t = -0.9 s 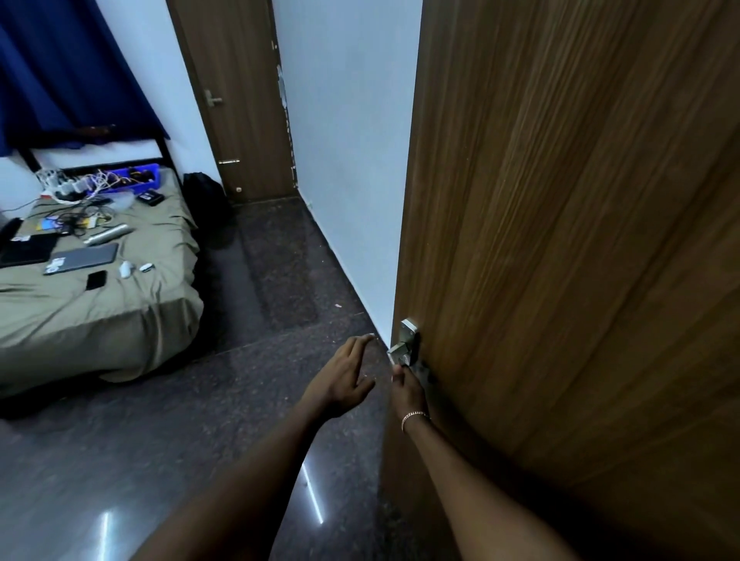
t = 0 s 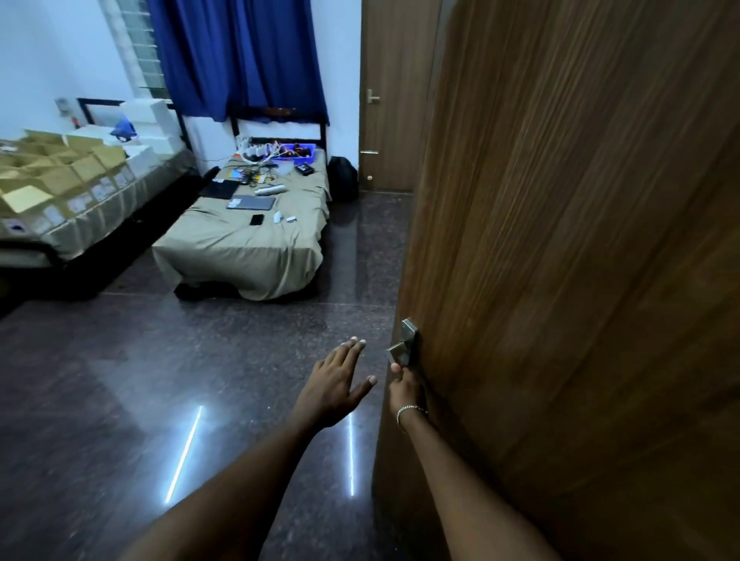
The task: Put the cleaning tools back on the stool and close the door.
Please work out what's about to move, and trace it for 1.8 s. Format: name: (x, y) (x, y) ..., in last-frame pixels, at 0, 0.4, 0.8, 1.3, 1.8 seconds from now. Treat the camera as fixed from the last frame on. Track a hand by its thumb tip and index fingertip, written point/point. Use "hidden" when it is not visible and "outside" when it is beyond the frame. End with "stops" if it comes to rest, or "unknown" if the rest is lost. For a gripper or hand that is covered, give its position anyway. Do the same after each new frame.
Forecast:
brown wooden door: (572, 272) (524, 291) (485, 327) (465, 418) (448, 477)
left hand: (376, 375)/(360, 339) (339, 454)/(315, 404) outside/(250, 501) outside outside
right hand: (396, 365)/(394, 369) (358, 404)/(355, 412) (301, 487)/(302, 491) outside outside

